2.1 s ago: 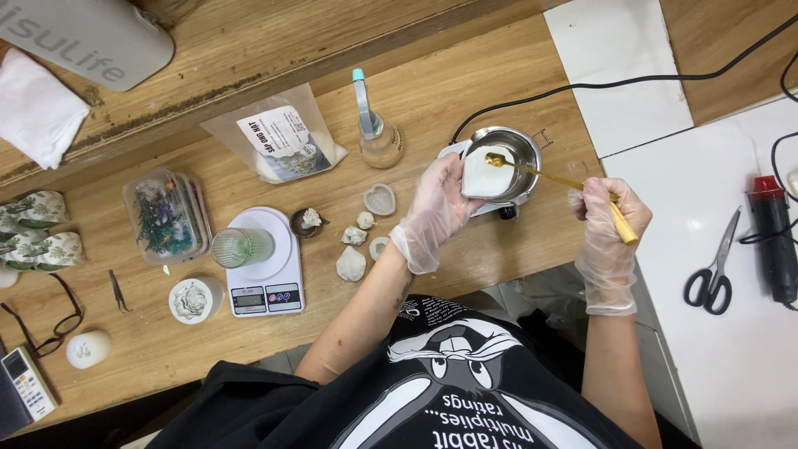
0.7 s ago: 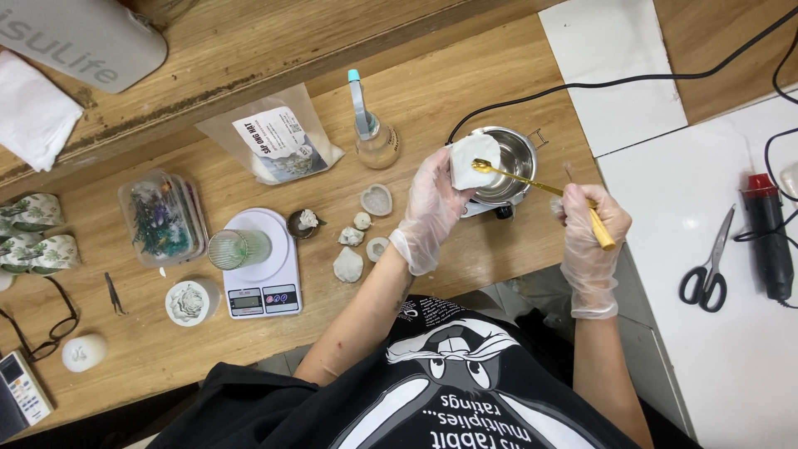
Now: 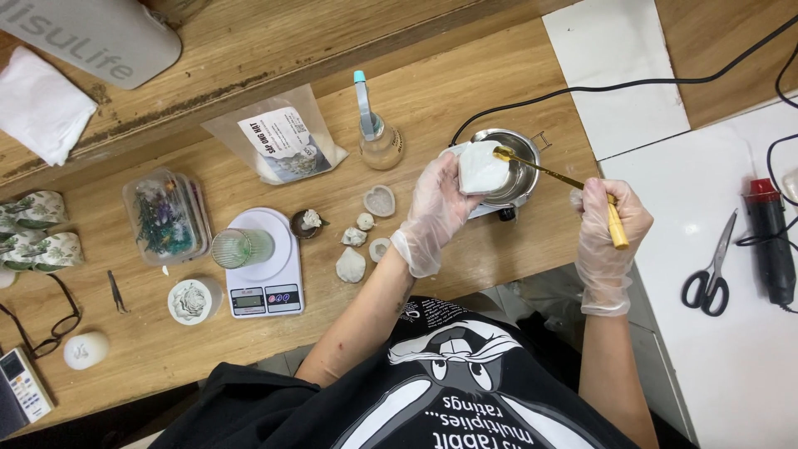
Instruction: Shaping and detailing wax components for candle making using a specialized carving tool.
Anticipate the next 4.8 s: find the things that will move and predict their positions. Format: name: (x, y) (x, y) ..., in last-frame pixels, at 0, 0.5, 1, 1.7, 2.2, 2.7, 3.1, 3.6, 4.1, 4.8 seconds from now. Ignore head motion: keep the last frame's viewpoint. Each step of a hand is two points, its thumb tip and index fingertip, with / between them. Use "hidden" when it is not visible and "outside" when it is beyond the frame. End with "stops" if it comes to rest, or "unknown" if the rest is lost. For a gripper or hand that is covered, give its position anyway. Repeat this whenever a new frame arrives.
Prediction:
thick white silicone mold base: (483, 168) (493, 181) (487, 176) (465, 183) (492, 182) (484, 181) (477, 174) (485, 174) (479, 176) (356, 220)
long gold spoon: (549, 172) (537, 178) (570, 159) (554, 168) (538, 187) (552, 185) (533, 195) (530, 198) (561, 183) (520, 180)
wooden-handled carving needle: (611, 210) (609, 209) (631, 201) (632, 206) (629, 234) (621, 252) (605, 267) (609, 287) (624, 282) (544, 224)
left hand: (447, 151)/(475, 144) (460, 158)/(490, 154) (453, 156)/(484, 150) (435, 164)/(466, 164) (461, 158)/(494, 166) (450, 158)/(484, 159) (440, 155)/(473, 153) (445, 155)/(479, 150) (441, 160)/(477, 157) (307, 224)/(344, 204)
right hand: (590, 180)/(581, 191) (579, 179)/(570, 192) (614, 168)/(602, 185) (597, 171)/(587, 183) (577, 193)/(569, 203) (593, 194)/(582, 206) (577, 202)/(567, 213) (573, 205)/(564, 217) (599, 197)/(589, 208) (538, 185)/(559, 184)

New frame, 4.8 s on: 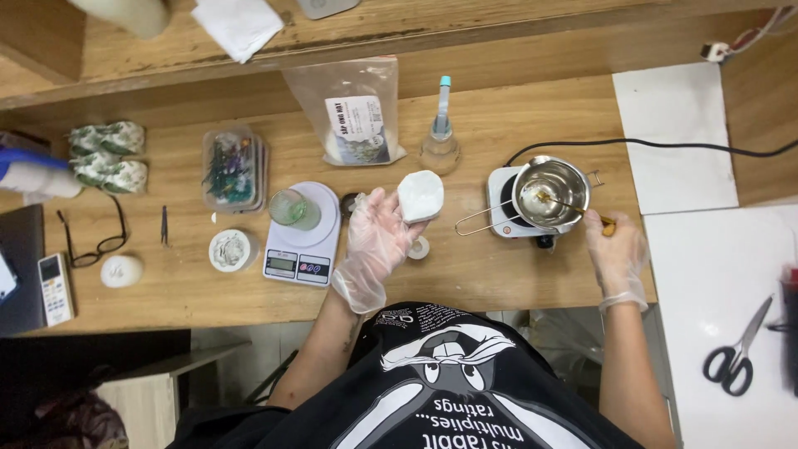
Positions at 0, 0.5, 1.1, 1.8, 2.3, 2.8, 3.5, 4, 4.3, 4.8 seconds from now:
thick white silicone mold base: (420, 197) (340, 226) (307, 248) (67, 280) hidden hidden (41, 260) outside (70, 261) hidden
white petal-shaped silicone mold top: (383, 255) (383, 255) (383, 255) hidden hidden hidden (382, 221) (352, 260) (224, 240) (228, 242)
wooden-handled carving needle: (606, 226) (391, 339) (329, 279) (24, 269) stops
left hand: (378, 189)/(413, 182) (294, 235)/(328, 215) (264, 253)/(296, 237) outside/(89, 243) unknown
right hand: (588, 213)/(608, 219) (473, 267)/(461, 258) (435, 260)/(443, 228) (354, 251)/(373, 234) (359, 251)/(379, 236) (371, 255)/(392, 242) (341, 245)/(346, 236) (275, 294)/(288, 269) (151, 273)/(134, 260) (166, 280)/(167, 252)

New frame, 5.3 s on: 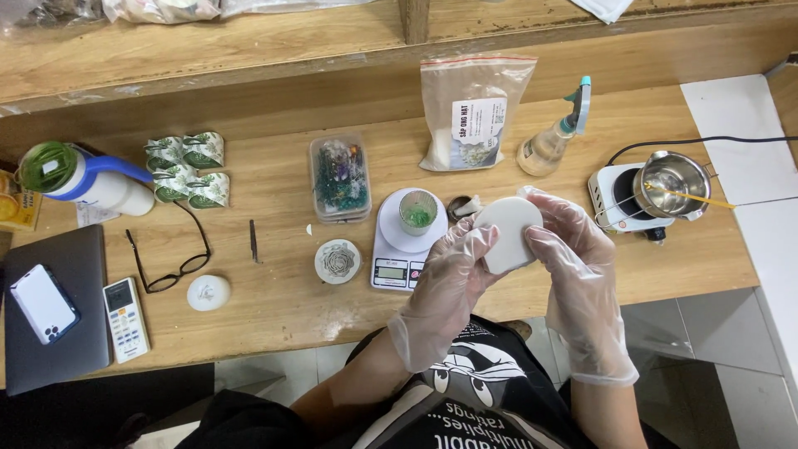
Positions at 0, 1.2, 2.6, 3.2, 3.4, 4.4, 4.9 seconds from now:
white petal-shaped silicone mold top: (509, 233) (507, 232) (507, 238) (495, 228) (496, 228) (501, 233) (493, 229)
left hand: (485, 234)/(500, 211) (489, 226)/(502, 213) (491, 230)/(503, 218) (475, 218)/(486, 201) (476, 217)/(487, 201) (485, 223)/(500, 208) (474, 218)/(487, 208)
right hand: (532, 231)/(532, 197) (508, 216)/(499, 215) (513, 217)/(500, 219) (506, 219)/(488, 211) (501, 222)/(488, 208) (512, 215)/(493, 209) (494, 230)/(492, 191)

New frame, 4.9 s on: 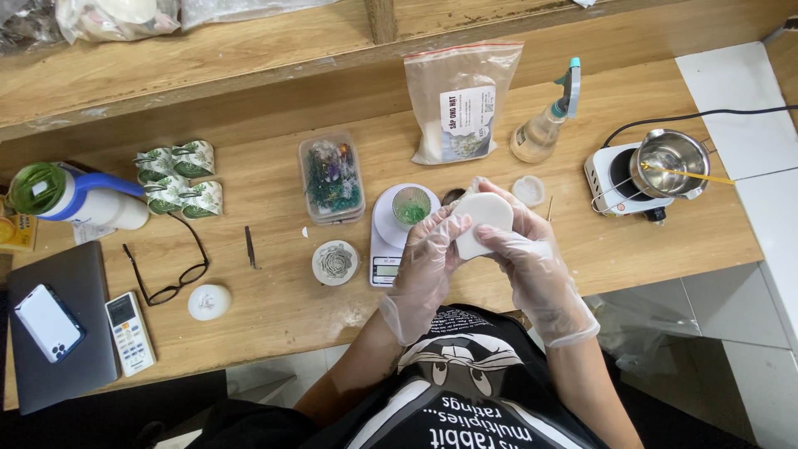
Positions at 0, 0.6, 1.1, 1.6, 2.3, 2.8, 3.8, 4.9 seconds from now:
white petal-shaped silicone mold top: (483, 226) (477, 221) (531, 190) (534, 194) (521, 195) (493, 218) (487, 232) (485, 233)
left hand: (463, 215)/(476, 204) (459, 215)/(469, 202) (428, 199)/(449, 199) (425, 199)/(443, 200) (431, 200)/(452, 204) (448, 219)/(470, 214) (473, 231)/(484, 212) (471, 222)/(473, 199)
right hand: (482, 228)/(479, 186) (459, 253)/(507, 165) (558, 189)/(518, 162) (581, 186)/(521, 167) (552, 208)/(535, 160) (467, 253)/(506, 174) (490, 223)/(483, 204) (482, 223)/(484, 195)

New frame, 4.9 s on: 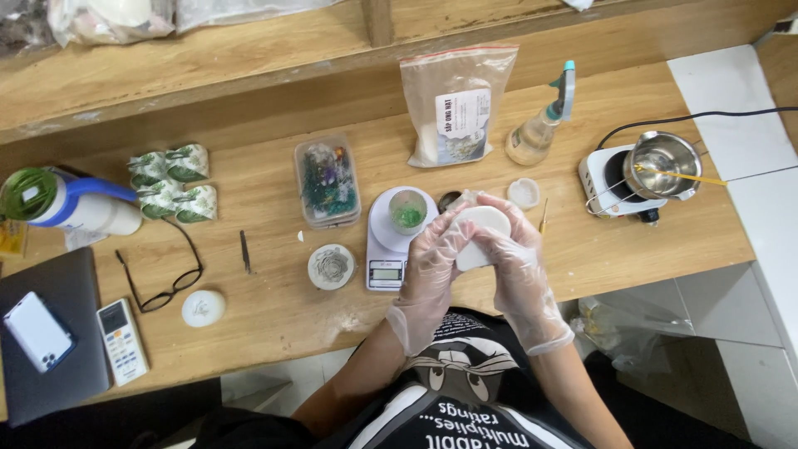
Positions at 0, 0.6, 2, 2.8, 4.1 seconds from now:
white petal-shaped silicone mold top: (480, 236) (443, 231) (450, 217) (454, 226) (456, 243)
left hand: (466, 226)/(468, 202) (420, 222)/(425, 217) (440, 210)/(441, 202) (450, 213)/(453, 204) (449, 222)/(456, 214)
right hand: (477, 226)/(479, 198) (472, 230)/(449, 218) (445, 238)/(450, 196) (435, 260)/(470, 187) (443, 274)/(458, 206)

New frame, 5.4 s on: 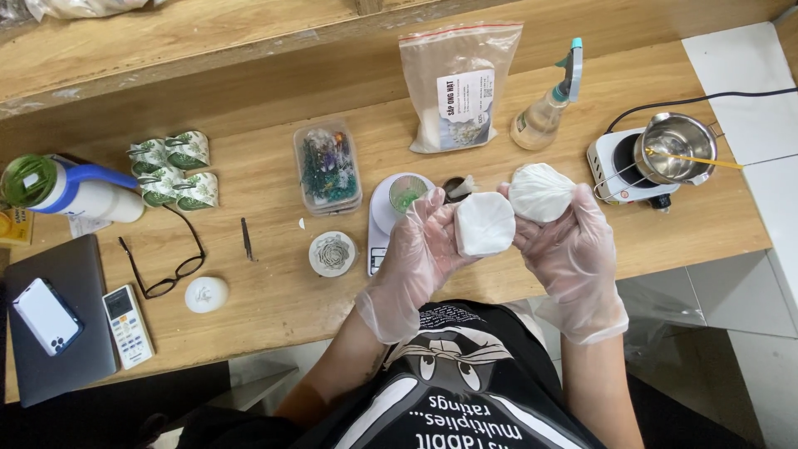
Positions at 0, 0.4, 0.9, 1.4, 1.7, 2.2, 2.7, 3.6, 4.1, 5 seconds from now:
white petal-shaped silicone mold top: (541, 192) (547, 187) (482, 219) (485, 222) (486, 229) (487, 229) (480, 238) (485, 238) stops
left hand: (429, 190)/(453, 187) (433, 189)/(476, 197) (444, 210)/(466, 201) (466, 220)/(476, 206) (476, 226)/(483, 208) (479, 228)/(478, 198) (472, 234)/(475, 215) (485, 238)/(476, 221) (479, 247)/(474, 235) (476, 259)/(475, 251)
right hand: (584, 183)/(531, 171) (566, 193)/(535, 171) (472, 254)/(480, 193) (470, 239)/(504, 180) (491, 231)/(484, 194) (485, 240)/(488, 188) (488, 243)/(498, 203) (589, 257)/(597, 252) (583, 257)/(590, 258) (735, 180)/(736, 182)

